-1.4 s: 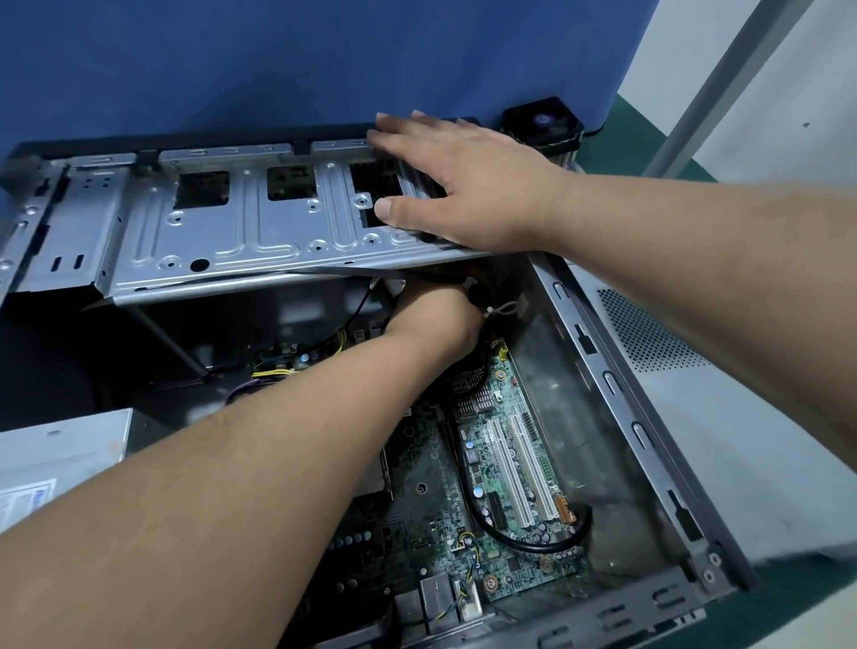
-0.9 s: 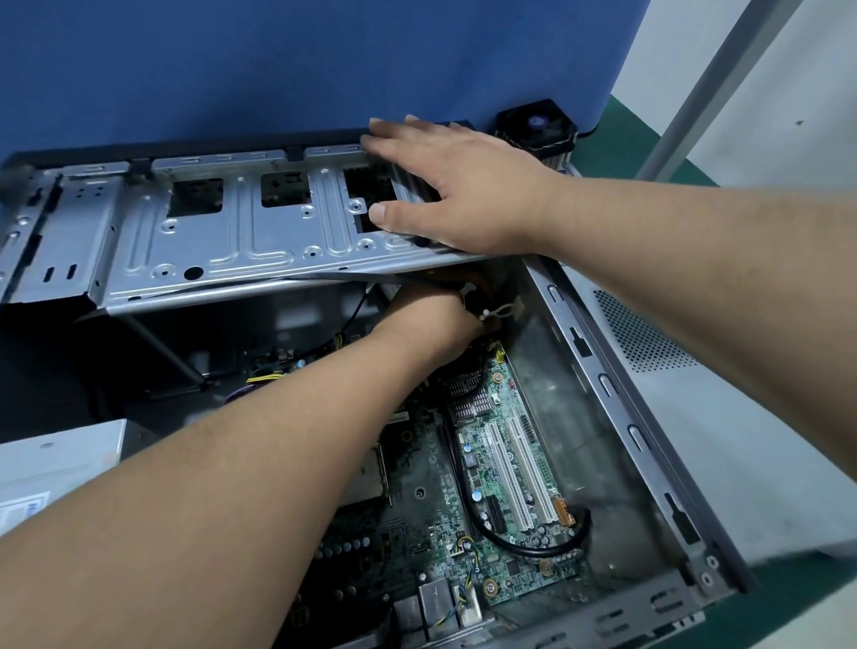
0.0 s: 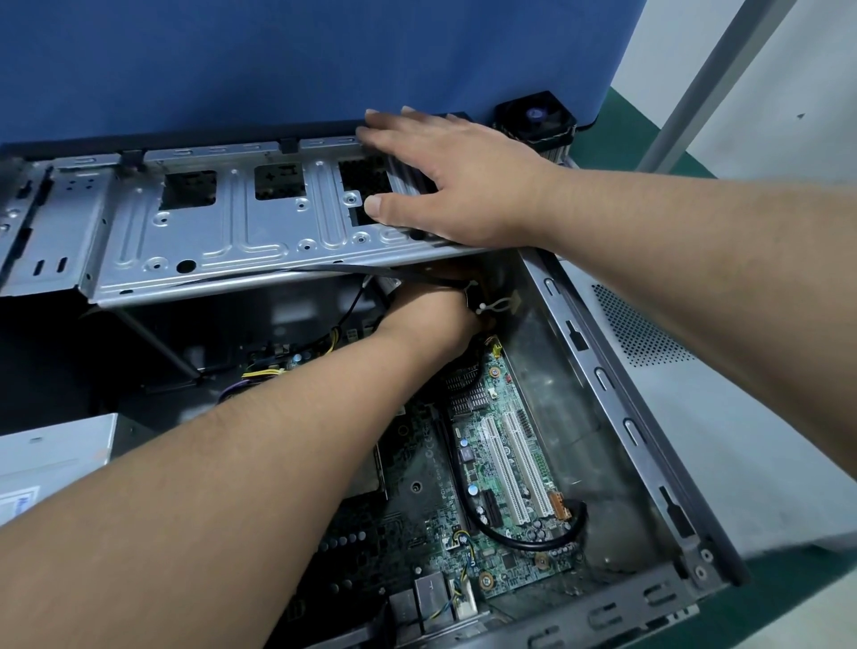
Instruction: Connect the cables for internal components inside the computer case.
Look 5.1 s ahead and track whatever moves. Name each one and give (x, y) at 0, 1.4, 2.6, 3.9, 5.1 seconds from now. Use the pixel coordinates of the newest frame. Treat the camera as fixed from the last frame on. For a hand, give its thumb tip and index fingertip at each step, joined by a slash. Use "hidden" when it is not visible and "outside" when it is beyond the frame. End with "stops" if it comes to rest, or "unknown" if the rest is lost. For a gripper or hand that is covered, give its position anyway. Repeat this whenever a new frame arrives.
thin black internal cable: (331, 268) (331, 268) (331, 268) (265, 270) (245, 269)
left hand: (490, 310)/(481, 278) (478, 303)/(456, 269) (128, 338)/(141, 297) (41, 316)/(83, 302) (47, 310)/(77, 309)
right hand: (369, 195)/(363, 122) (370, 195)/(364, 120) (367, 194)/(362, 128) (306, 243)/(328, 252) (300, 245)/(329, 255)

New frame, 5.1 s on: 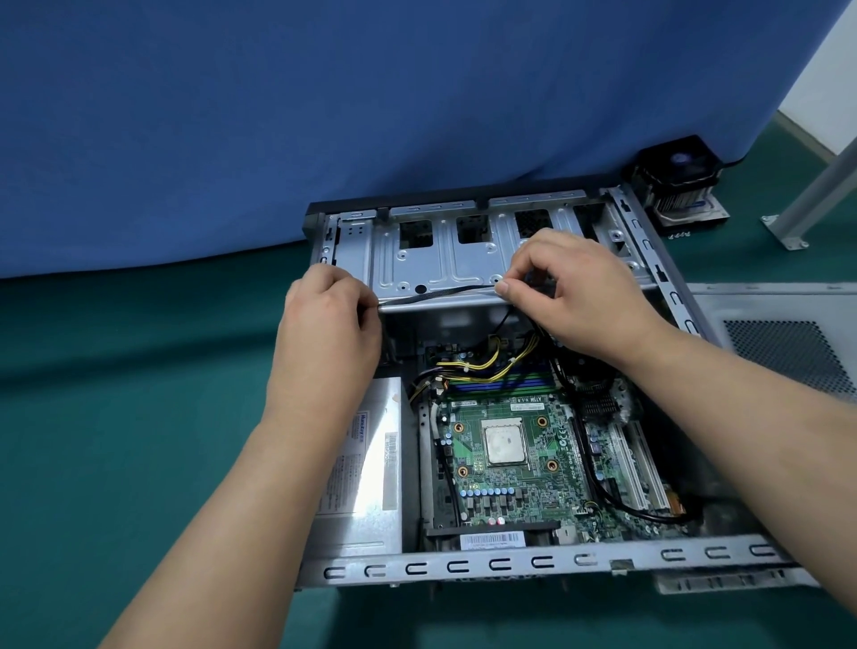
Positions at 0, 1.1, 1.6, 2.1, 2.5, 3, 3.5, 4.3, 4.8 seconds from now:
thin black internal cable: (449, 290) (453, 285) (472, 328) (452, 336) (456, 319) (463, 311) (462, 313) hidden hidden
left hand: (355, 311)/(366, 311) (393, 286)/(392, 293) (424, 333)/(439, 323) (390, 318)/(422, 314) (375, 312)/(410, 301) (381, 316)/(414, 298) (410, 319)/(431, 298) (414, 323)/(431, 264) (383, 315)/(421, 268)
right hand: (500, 281)/(514, 288) (493, 296)/(505, 297) (517, 326)/(526, 327) (453, 381)/(471, 351) (429, 330)/(473, 312) (464, 345)/(491, 349) (580, 338)/(585, 319) (626, 335)/(585, 264) (663, 344)/(655, 233)

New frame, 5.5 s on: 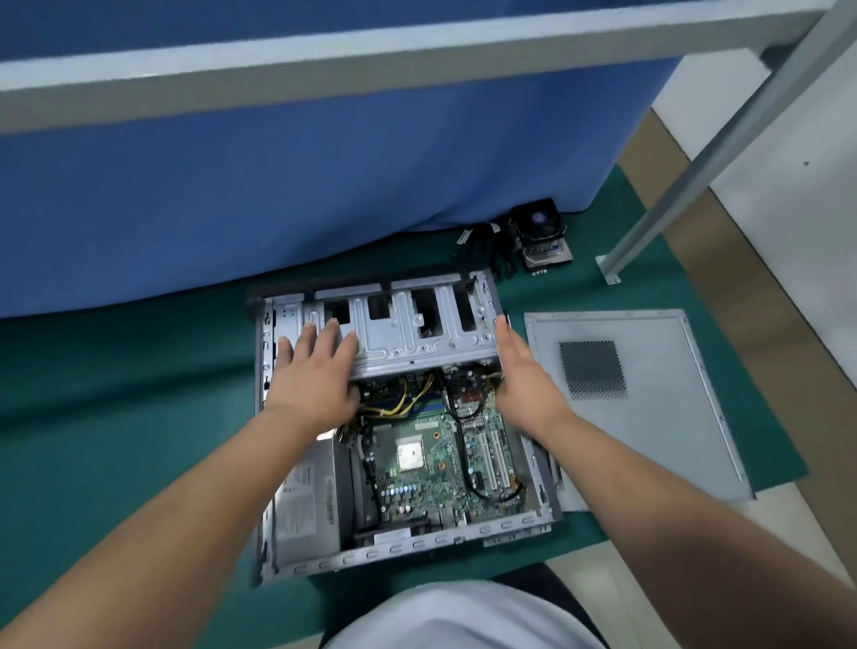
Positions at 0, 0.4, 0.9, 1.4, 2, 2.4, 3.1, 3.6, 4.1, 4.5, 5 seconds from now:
black SATA power cable with white label: (497, 246) (497, 246) (494, 240) (476, 255) (509, 211) (498, 225) (410, 343) (378, 353) (381, 330) (458, 330) (439, 311)
left hand: (354, 384)/(351, 336) (388, 306)/(378, 281) (395, 292)/(381, 270) (393, 293)/(380, 270) (397, 293)/(385, 268) (423, 249)/(443, 260) (367, 313)/(391, 349) (362, 344)/(380, 367) (352, 356)/(358, 380) (350, 359)/(314, 383) (279, 352)/(277, 361)
right hand: (510, 391)/(501, 318) (502, 324)/(502, 302) (504, 285)/(492, 265) (488, 293)/(488, 289) (525, 267)/(523, 260) (501, 301)/(497, 295) (451, 376)/(431, 375) (401, 356)/(405, 330) (456, 291)/(458, 302) (601, 281)/(594, 280) (606, 273)/(610, 265)

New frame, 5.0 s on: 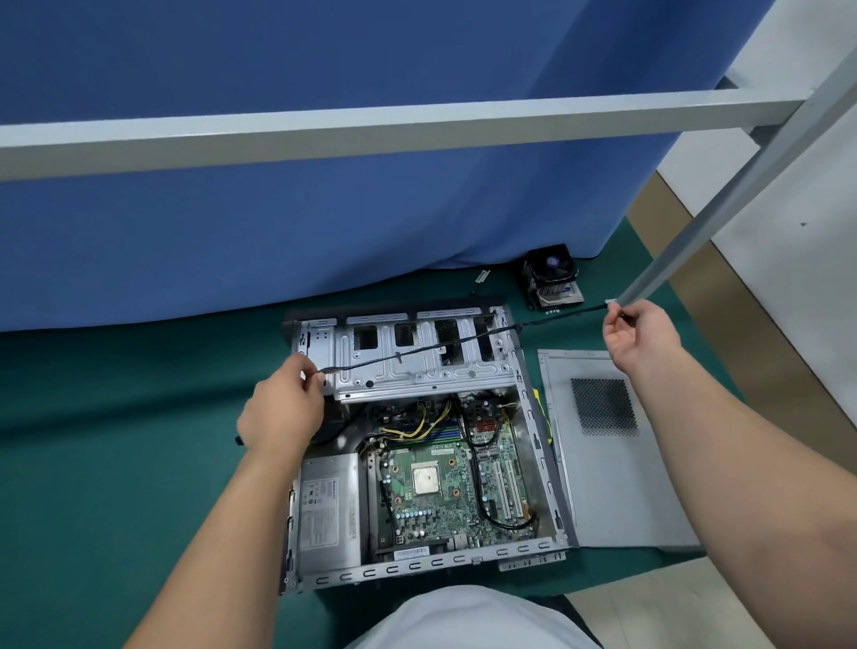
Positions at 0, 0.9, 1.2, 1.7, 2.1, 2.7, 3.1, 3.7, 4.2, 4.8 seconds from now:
black SATA power cable with white label: (462, 340) (353, 321) (367, 330) (380, 333) (393, 328) (381, 279) (378, 293) (400, 321) (407, 338) (396, 338)
left hand: (313, 370)/(311, 378) (350, 335)/(362, 324) (372, 327)/(379, 317) (384, 323)/(393, 308) (396, 321)/(404, 306) (391, 275)/(390, 258) (385, 290)/(383, 283) (427, 335)/(422, 330) (362, 418)/(366, 388) (376, 430)/(370, 387)
right hand: (617, 313)/(620, 306) (451, 307)/(443, 285) (458, 314)/(438, 281) (436, 346)/(422, 348) (406, 394)/(413, 388) (400, 346)/(391, 349) (397, 357)/(396, 358) (425, 407)/(426, 401) (448, 429)/(450, 421) (439, 413)/(443, 416)

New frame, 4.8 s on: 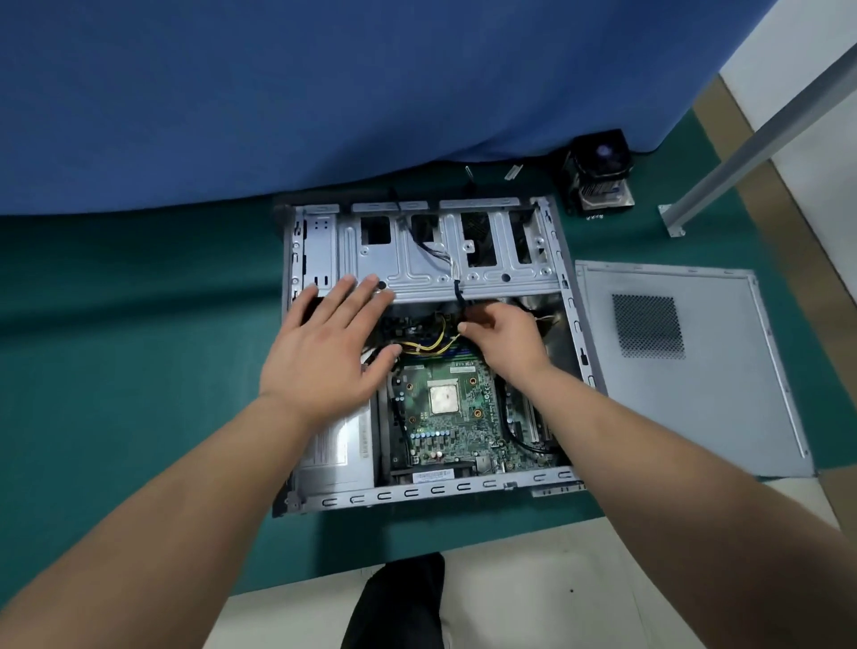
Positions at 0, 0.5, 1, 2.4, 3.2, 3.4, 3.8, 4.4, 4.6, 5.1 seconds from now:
black SATA power cable with white label: (412, 233) (409, 237) (411, 231) (416, 226) (432, 229) stops
right hand: (462, 325)/(467, 329) (463, 321)/(465, 338) (463, 316)/(447, 302) (461, 316)/(449, 306) (460, 311)/(480, 326) (463, 310)/(473, 320) (464, 316)/(465, 321) (468, 316)/(461, 313) (467, 318)/(457, 308) (464, 314)/(456, 303)

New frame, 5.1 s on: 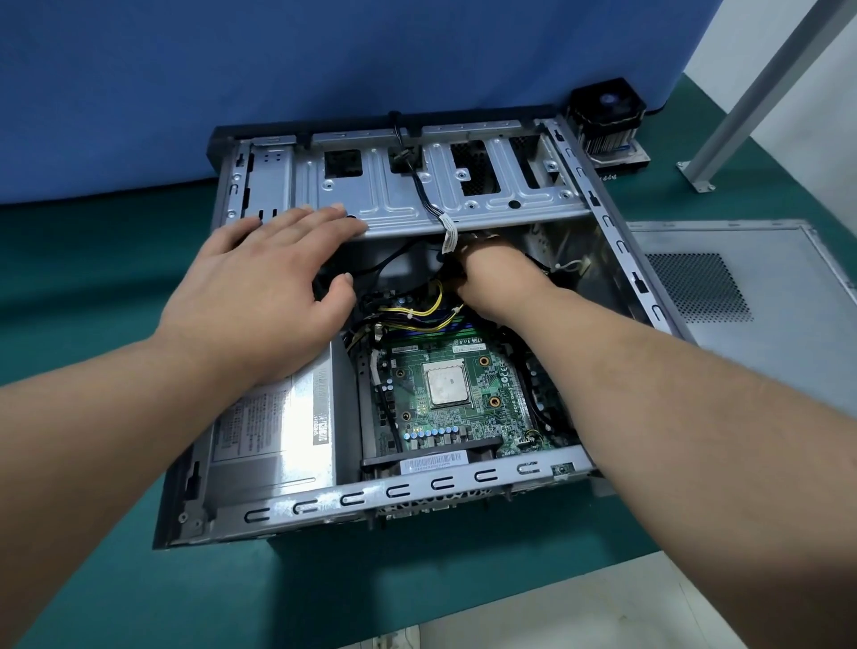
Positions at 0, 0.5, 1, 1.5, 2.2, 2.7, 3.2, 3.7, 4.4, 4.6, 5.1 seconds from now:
black SATA power cable with white label: (414, 175) (417, 174) (416, 179) (415, 179) (409, 188) (409, 188) (351, 152) (221, 190) (160, 219) (138, 230) (138, 230)
left hand: (347, 268)/(360, 211) (345, 268)/(359, 211) (340, 271)/(354, 213) (338, 273)/(355, 216) (339, 279)/(351, 217) (396, 121)/(388, 150) (325, 25)/(358, 49) (115, 104)/(155, 106) (246, 177)/(241, 168) (319, 243)/(321, 209) (313, 244)/(319, 213)
right hand: (465, 278)/(454, 269) (466, 279)/(457, 270) (467, 279)/(473, 283) (434, 282)/(444, 283) (527, 190)/(523, 157) (527, 184)/(525, 157) (525, 191)/(527, 159) (525, 186)/(526, 162) (474, 221)/(466, 235) (413, 348)/(403, 350) (360, 343)/(362, 341)

